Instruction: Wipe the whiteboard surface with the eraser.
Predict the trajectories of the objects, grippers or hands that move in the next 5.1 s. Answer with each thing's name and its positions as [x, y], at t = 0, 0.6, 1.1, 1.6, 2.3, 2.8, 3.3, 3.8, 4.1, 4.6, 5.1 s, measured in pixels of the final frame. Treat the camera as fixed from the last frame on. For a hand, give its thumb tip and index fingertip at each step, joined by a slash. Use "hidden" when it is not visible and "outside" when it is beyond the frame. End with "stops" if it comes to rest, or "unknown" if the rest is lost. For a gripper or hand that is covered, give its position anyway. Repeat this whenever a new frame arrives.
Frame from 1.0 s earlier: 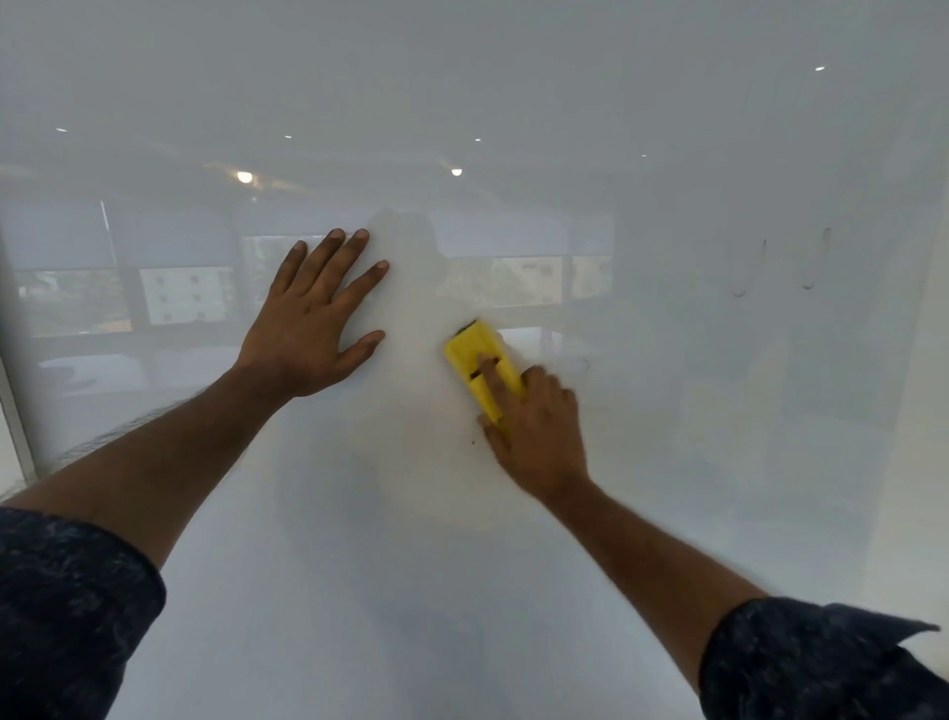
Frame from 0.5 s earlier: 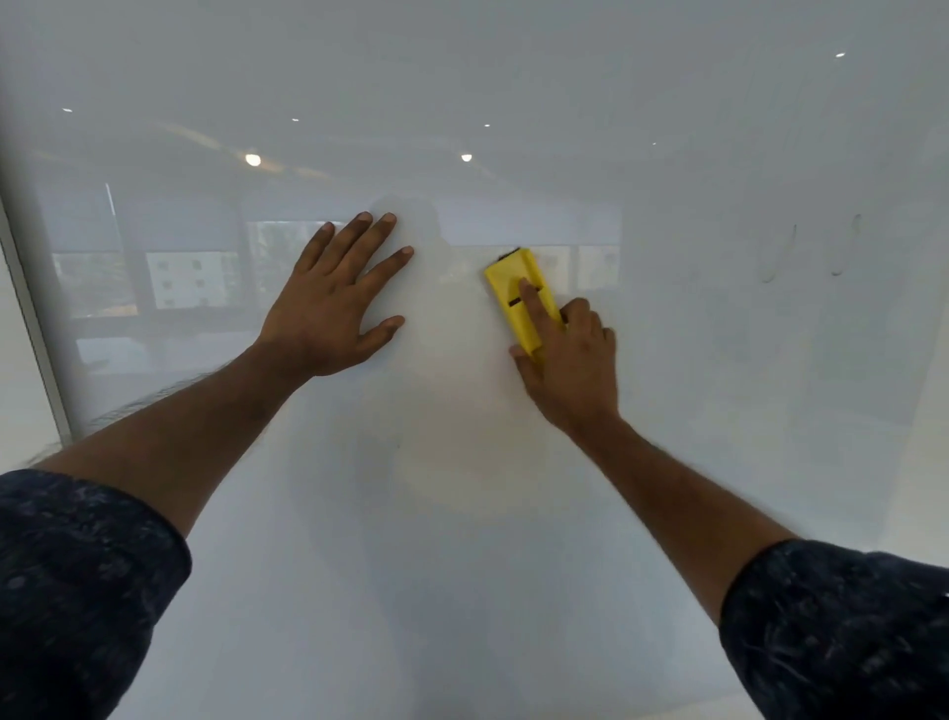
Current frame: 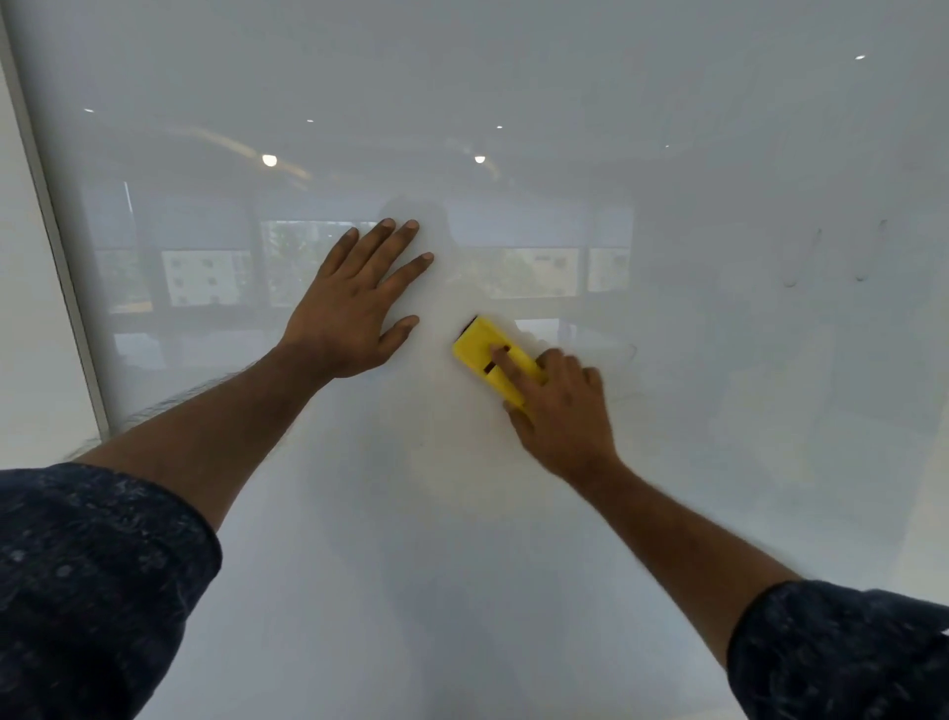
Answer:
yellow whiteboard eraser: [500, 361] [483, 393] [505, 408] [562, 412] [638, 361] [642, 378] [708, 301] [792, 226] [783, 263] [805, 297] [874, 219]
left hand: [412, 310]/[422, 249] [418, 312]/[424, 248] [415, 314]/[419, 250] [433, 303]/[427, 245] [520, 307]/[519, 254] [556, 305]/[550, 254] [593, 288]/[579, 237] [610, 261]/[585, 209] [642, 273]/[622, 216] [684, 254]/[659, 198] [691, 239]/[669, 184]
right hand: [512, 405]/[504, 343] [507, 434]/[480, 376] [530, 443]/[503, 389] [583, 446]/[563, 396] [645, 400]/[643, 344] [653, 414]/[639, 360] [708, 343]/[713, 282] [783, 274]/[801, 210] [793, 301]/[792, 240] [812, 337]/[807, 280] [866, 263]/[890, 201]

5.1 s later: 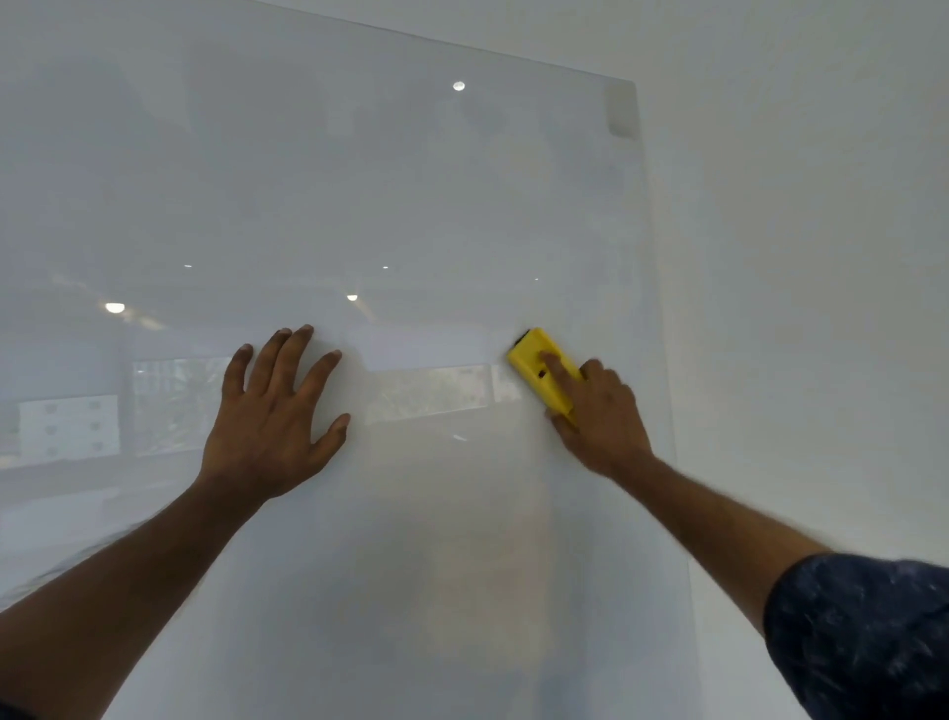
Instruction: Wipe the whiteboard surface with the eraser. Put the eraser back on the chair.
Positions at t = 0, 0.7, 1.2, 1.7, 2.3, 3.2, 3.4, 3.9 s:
yellow whiteboard eraser: [546, 373] [605, 270] [528, 382] [463, 537] outside outside outside outside
left hand: [341, 414]/[323, 357] [339, 420]/[326, 357] [344, 425]/[327, 363] [314, 517]/[314, 450] outside/[324, 705] outside outside outside
right hand: [551, 415]/[553, 356] [603, 307]/[615, 253] [536, 421]/[535, 365] [470, 587]/[462, 517] outside outside outside outside

